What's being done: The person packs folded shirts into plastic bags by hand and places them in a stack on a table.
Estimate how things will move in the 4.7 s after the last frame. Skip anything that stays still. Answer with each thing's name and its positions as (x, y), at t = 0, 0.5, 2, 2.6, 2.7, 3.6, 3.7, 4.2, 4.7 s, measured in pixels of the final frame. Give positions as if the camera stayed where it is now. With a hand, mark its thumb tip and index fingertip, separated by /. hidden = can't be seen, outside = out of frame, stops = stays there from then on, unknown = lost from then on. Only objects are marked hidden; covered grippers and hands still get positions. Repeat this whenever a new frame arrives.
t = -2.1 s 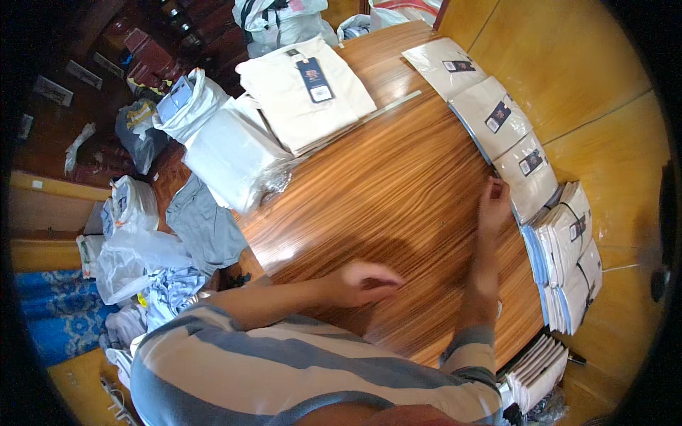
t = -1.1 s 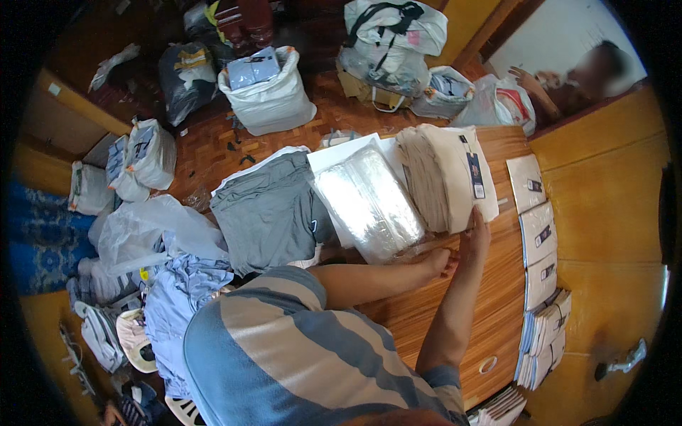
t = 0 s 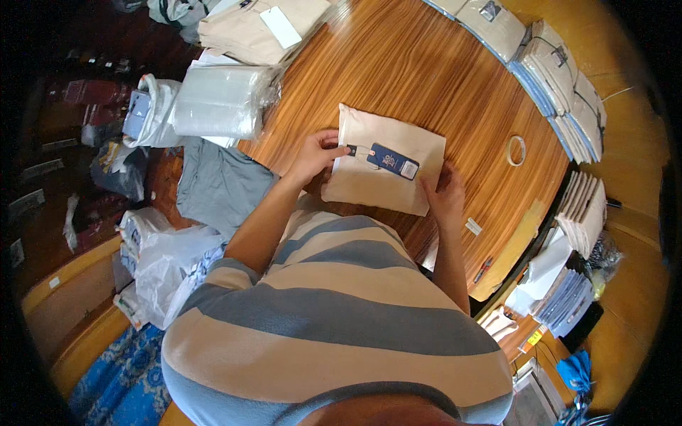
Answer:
folded cream garment with navy tag: (384, 162) (383, 160) (400, 159) (400, 160) (397, 162) (405, 164) stops
left hand: (348, 151)/(348, 136) (341, 146)/(341, 131) (345, 160)/(344, 151) (347, 176)/(342, 178) (347, 180)/(341, 180) (283, 155)/(276, 147) (261, 137)/(248, 110) (252, 130)/(245, 92) (218, 110)/(218, 96)
right hand: (427, 179)/(445, 164) (416, 170)/(421, 146) (424, 213)/(423, 210) (409, 208)/(411, 205) (409, 210)/(411, 205) (376, 147)/(377, 145) (328, 114)/(329, 109) (285, 88)/(282, 88) (272, 105)/(271, 93)

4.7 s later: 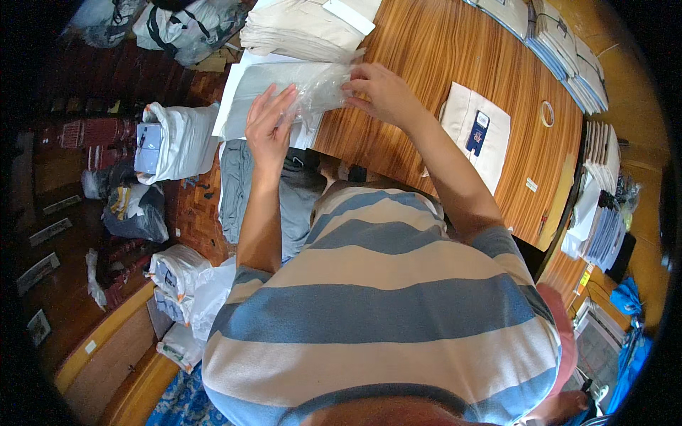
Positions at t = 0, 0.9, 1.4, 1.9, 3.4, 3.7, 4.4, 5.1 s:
bundle of clear plastic bags: (298, 87) (304, 83) (306, 82) (450, 98) (536, 96) (535, 86) (547, 89) (547, 89)
single clear plastic bag: hidden hidden hidden hidden (594, 141) (602, 168) (563, 161) (472, 103)
left hand: (293, 109)/(294, 92) (290, 104)/(290, 87) (292, 101)/(292, 88) (317, 120)/(319, 83) (532, 79)/(531, 83) (537, 61)/(527, 62) (551, 150)/(547, 144) (438, 97)/(439, 97)
right hand: (350, 99)/(347, 87) (366, 100)/(359, 78) (366, 105)/(350, 87) (489, 124)/(491, 116) (620, 150)/(617, 143) (621, 173)/(617, 168) (593, 167)/(581, 157) (479, 165)/(482, 164)

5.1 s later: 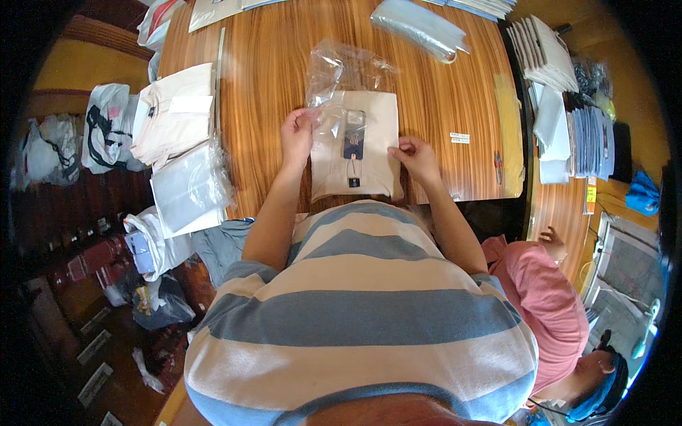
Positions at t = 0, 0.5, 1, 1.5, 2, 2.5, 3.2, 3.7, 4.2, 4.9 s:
single clear plastic bag: (350, 94) (320, 158) (288, 60) (366, 67) (350, 51) (357, 62) (347, 126) (347, 134) (349, 132) (356, 140)
left hand: (311, 111)/(313, 110) (322, 124)/(323, 121) (342, 102)/(350, 71) (313, 53)/(361, 36) (327, 42)/(331, 30) (324, 77)/(319, 75) (321, 103)/(318, 104) (320, 116)/(314, 115) (321, 116)/(317, 108) (318, 139)/(317, 133)
right hand: (391, 149)/(398, 144) (375, 123)/(347, 87) (374, 91)/(384, 74) (399, 100)/(394, 96) (407, 40)/(401, 40) (395, 87)/(399, 86) (396, 103)/(399, 102) (402, 110)/(401, 108) (398, 97)/(398, 98) (402, 135)/(407, 133)

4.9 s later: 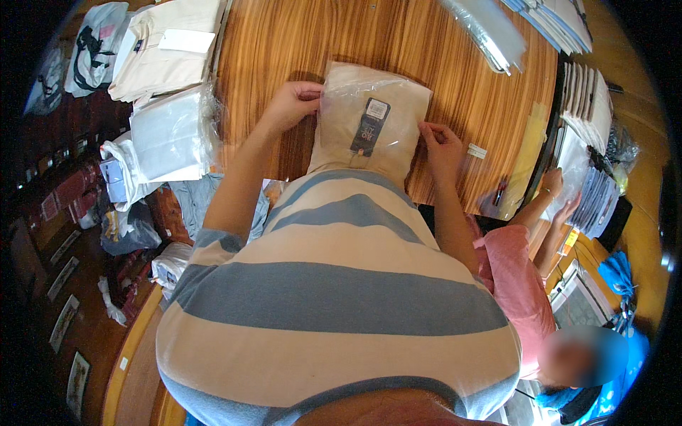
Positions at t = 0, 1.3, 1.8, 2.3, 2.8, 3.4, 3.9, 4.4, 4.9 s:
folded cream garment with navy tag: (370, 124) (365, 126) (368, 127) (368, 127) (368, 127) (371, 128) (361, 117) (364, 94) (356, 107)
single clear plastic bag: (370, 115) (364, 117) (372, 109) (372, 114) (372, 118) (372, 124) (361, 106) (361, 88) (357, 114)
left hand: (329, 103)/(329, 95) (314, 132)/(318, 126) (347, 122)/(348, 109) (356, 106)/(355, 99) (348, 127)/(352, 115) (318, 147)/(317, 140) (351, 165)/(352, 147) (378, 166)/(383, 160) (328, 182)/(348, 135)
right hand: (421, 125)/(425, 124) (407, 144)/(415, 141) (367, 154)/(383, 151) (384, 153)/(386, 153) (389, 141)/(394, 143) (402, 170)/(408, 167) (402, 174)/(405, 171) (380, 133)/(373, 140) (373, 139)/(367, 151)

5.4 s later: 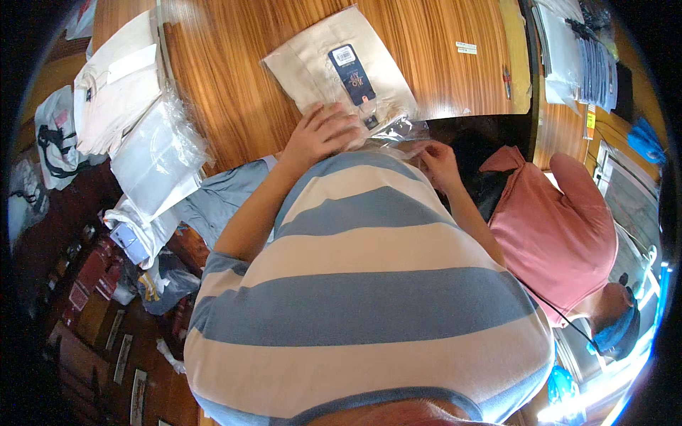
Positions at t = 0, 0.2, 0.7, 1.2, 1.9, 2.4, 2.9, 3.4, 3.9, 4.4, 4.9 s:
folded cream garment with navy tag: (341, 75) (356, 80) (333, 40) (310, 23) (318, 9) (318, 9) (318, 9) (334, 10) (340, 13) (341, 17) (342, 25)
single clear plastic bag: (348, 83) (362, 93) (340, 32) (318, 28) (319, 23) (325, 20) (323, 19) (335, 22) stops
left hand: (345, 146)/(357, 129) (337, 129)/(355, 109) (284, 16)/(259, 2) (356, 56)/(361, 23) (387, 61)/(399, 42) (385, 65)/(404, 46) (388, 49)/(404, 34) (387, 67)/(407, 52) (386, 68)/(410, 54) stops
right hand: (413, 150)/(414, 142) (417, 120)/(442, 83) (396, 24)/(389, 20) (394, 63)/(394, 47) (418, 55)/(415, 50) (430, 77)/(426, 67) (404, 74)/(404, 66) (413, 93)/(407, 79) (402, 109)/(393, 95) (384, 107)/(379, 98) (373, 107)/(366, 96)

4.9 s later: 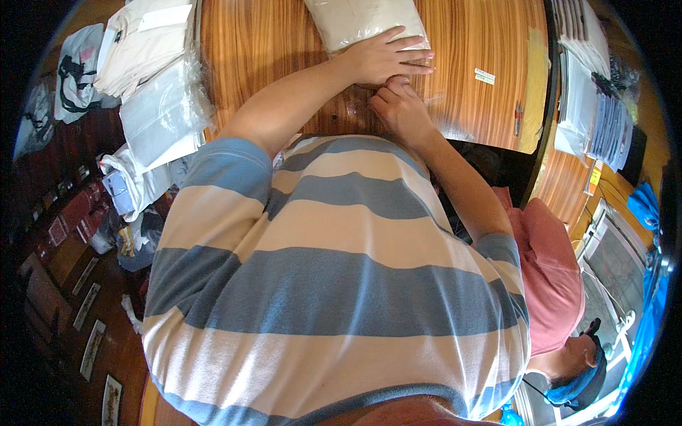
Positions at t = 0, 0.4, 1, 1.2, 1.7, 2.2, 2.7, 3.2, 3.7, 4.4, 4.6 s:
folded cream garment with navy tag: (365, 19) (365, 19) (365, 19) (367, 44) hidden hidden hidden hidden hidden (341, 67) (341, 67)
single clear plastic bag: (369, 27) (372, 30) (374, 42) (387, 61) (407, 100) (397, 103) (399, 103) (402, 102) (398, 104) (385, 95) (371, 81)
left hand: (403, 77)/(432, 71) (406, 79)/(432, 71) (406, 86)/(433, 66) (408, 95)/(417, 71) (388, 101)/(399, 91) (373, 114)/(403, 95) (375, 112)/(402, 95) (376, 110)/(403, 93) (376, 113)/(403, 94) (365, 127)/(385, 95) (346, 140)/(362, 94)
right hand: (380, 113)/(376, 101) (381, 121)/(377, 106) (379, 141)/(371, 127) (366, 142)/(368, 132) (364, 134)/(360, 122) (346, 133)/(347, 127) (346, 134)/(349, 127) (350, 136)/(348, 126) (351, 136)/(354, 131) (444, 144)/(449, 144) (442, 129)/(457, 114)

